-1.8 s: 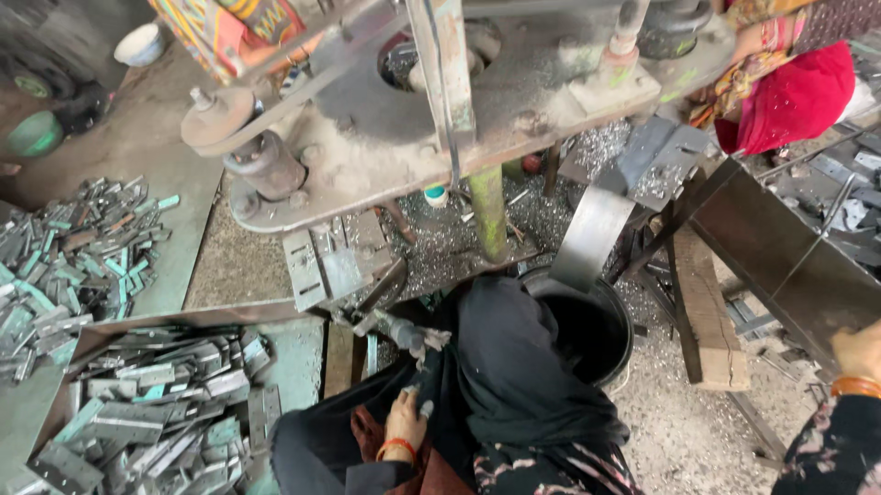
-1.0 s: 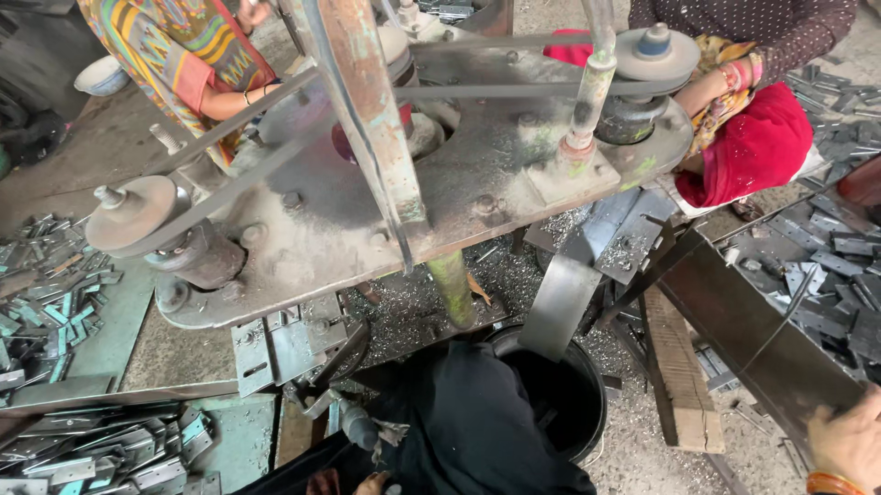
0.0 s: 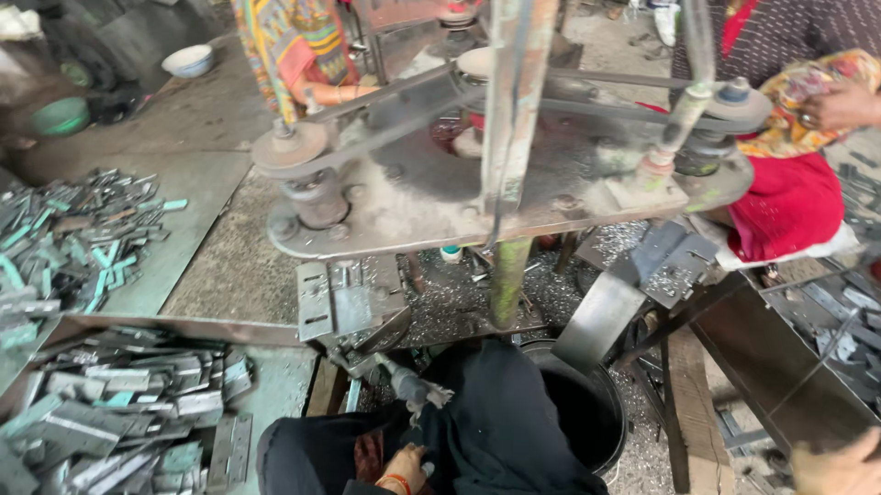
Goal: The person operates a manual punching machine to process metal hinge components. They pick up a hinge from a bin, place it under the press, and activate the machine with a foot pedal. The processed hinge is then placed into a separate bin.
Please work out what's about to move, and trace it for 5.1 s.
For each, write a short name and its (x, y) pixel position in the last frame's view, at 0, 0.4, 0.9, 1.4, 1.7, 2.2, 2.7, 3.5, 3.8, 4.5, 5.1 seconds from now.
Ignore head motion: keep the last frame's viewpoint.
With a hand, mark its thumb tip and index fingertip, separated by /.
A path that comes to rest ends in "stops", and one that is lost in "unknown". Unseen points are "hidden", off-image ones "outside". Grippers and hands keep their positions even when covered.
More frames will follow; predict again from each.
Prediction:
cloth-wrapped machine lever: (409, 386) (409, 386) (409, 386) (409, 386) (409, 386) (418, 386) (415, 386) (410, 392) (409, 387) (387, 375) (412, 408)
steel hinge with holes: (229, 454) (229, 454) (229, 454) (229, 454) (229, 454) (248, 445) (266, 436) (321, 354) (345, 318) (359, 314) (352, 306)
left hand: (430, 464)/(428, 440) (420, 455)/(413, 433) (432, 444)/(427, 427) (430, 445)/(425, 423) (361, 438)/(347, 416) (272, 450)/(248, 440) (259, 452)/(242, 439) (314, 349)/(308, 335) (375, 347)/(364, 333) (359, 348)/(357, 334) (356, 337)/(351, 325)

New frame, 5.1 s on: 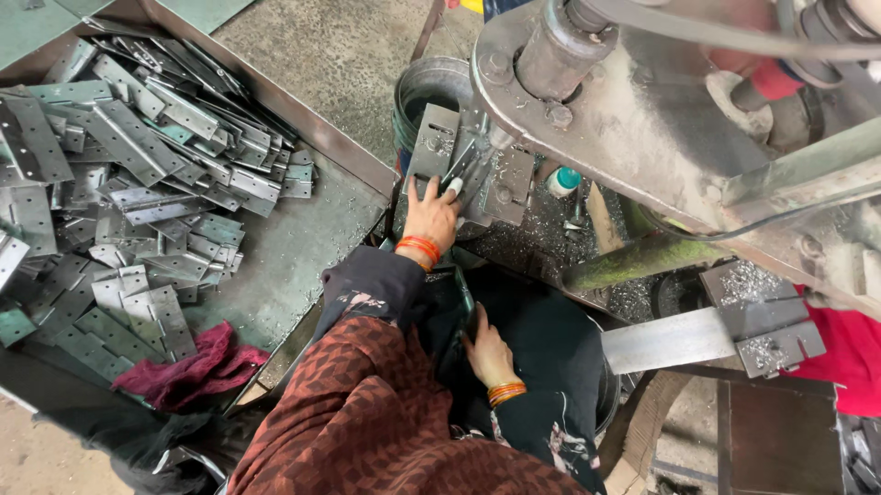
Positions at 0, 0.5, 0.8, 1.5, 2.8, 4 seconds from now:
cloth-wrapped machine lever: (468, 316) (486, 288) (483, 311) (480, 316) (478, 315) (487, 307)
steel hinge with holes: (467, 176) (467, 174) (472, 161) (474, 156) (474, 148) (469, 163)
left hand: (457, 216)/(458, 198) (456, 211)/(454, 202) (460, 191)/(457, 187) (465, 191)/(459, 190) (467, 178)/(462, 170) (438, 173)/(425, 148)
right hand: (463, 333)/(484, 297) (482, 308)/(497, 268) (477, 328)/(494, 288) (480, 337)/(497, 295) (477, 340)/(493, 299) (485, 328)/(497, 287)

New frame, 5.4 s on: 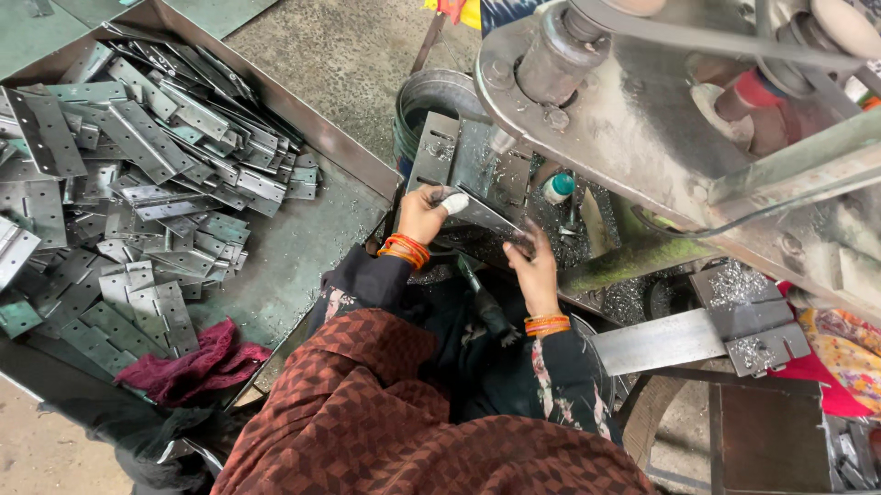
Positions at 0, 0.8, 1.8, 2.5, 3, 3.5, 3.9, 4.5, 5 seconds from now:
cloth-wrapped machine lever: (491, 313) (471, 250) (467, 304) (470, 297) (467, 300) (471, 286) (463, 300) (470, 296) (464, 309)
steel hinge with holes: (482, 216) (461, 181) (468, 172) (471, 165) (468, 168) (466, 160) (465, 151) (473, 146) (475, 143)
left hand: (461, 202)/(456, 194) (451, 219)/(451, 203) (464, 200)/(456, 192) (460, 205)/(457, 198) (456, 209)/(454, 199) (459, 206)/(454, 200) (460, 200)/(454, 190) (466, 186)/(462, 175) (464, 185)/(460, 172)
right hand: (508, 247)/(523, 223) (466, 261)/(476, 229) (458, 319)/(477, 291) (460, 313)/(477, 289) (461, 314)/(479, 287) (466, 305)/(481, 280) (455, 320)/(471, 295) stops

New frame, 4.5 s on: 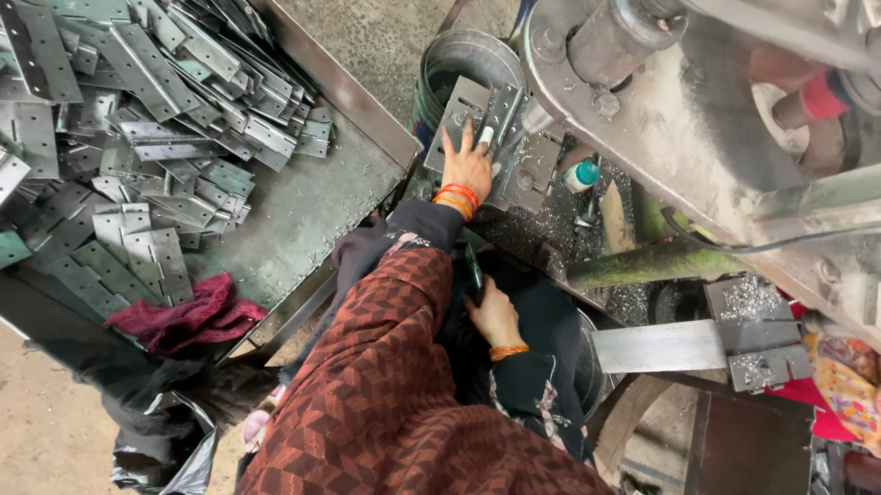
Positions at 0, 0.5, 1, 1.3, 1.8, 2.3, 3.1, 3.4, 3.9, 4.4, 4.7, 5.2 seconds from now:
cloth-wrapped machine lever: (475, 283) (467, 296) (488, 297) (489, 297) (489, 298) (481, 297) (479, 297) (495, 274) (471, 305) (485, 276) (468, 305) (474, 296)
steel hinge with holes: (504, 124) (506, 121) (521, 122) (521, 122) (521, 122) (521, 122) (525, 117) (518, 107) (517, 110) hidden hidden hidden
steel hinge with holes: (158, 264) (158, 264) (158, 264) (158, 264) (113, 229) (216, 141) (519, 171) (507, 177) (501, 171) (501, 157) (500, 155) (501, 146)
left hand: (488, 167)/(486, 154) (487, 165)/(485, 151) (426, 143)/(416, 123) (269, 203)/(241, 184) (173, 238)/(147, 219) (231, 153)/(203, 127) (493, 212)/(477, 184) (484, 224)/(477, 189) (477, 196)/(478, 185) (483, 185)/(478, 179) (483, 183)/(481, 175) (489, 175)/(486, 170)
right hand: (464, 302)/(484, 277) (460, 306)/(482, 281) (475, 309)/(486, 281) (479, 307)/(486, 281) (479, 307)/(488, 281) (474, 308)/(488, 280) (470, 310)/(486, 278) (485, 288)/(498, 261) (460, 314)/(485, 285) (477, 294)/(493, 267) (458, 310)/(479, 284) (465, 310)/(484, 281)

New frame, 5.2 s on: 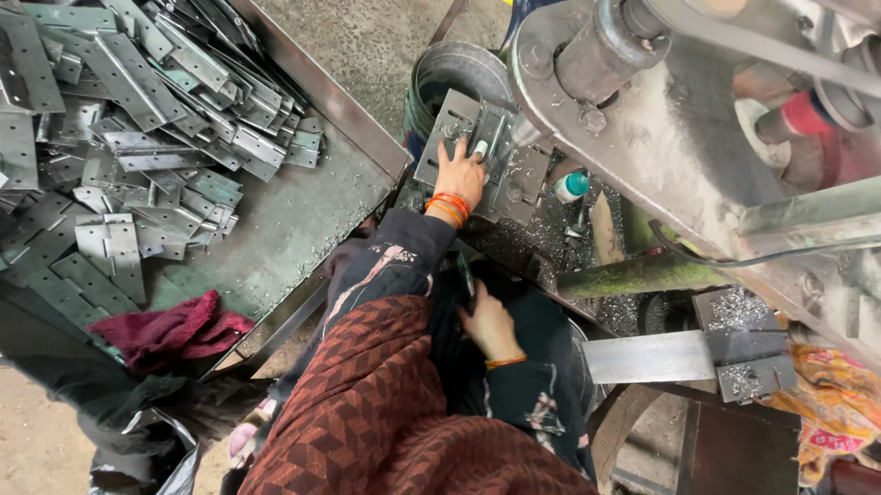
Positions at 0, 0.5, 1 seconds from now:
cloth-wrapped machine lever: (468, 294) (481, 275) (466, 300)
right hand: (460, 308)/(479, 280) (471, 290)/(487, 264) (458, 309)/(479, 286)

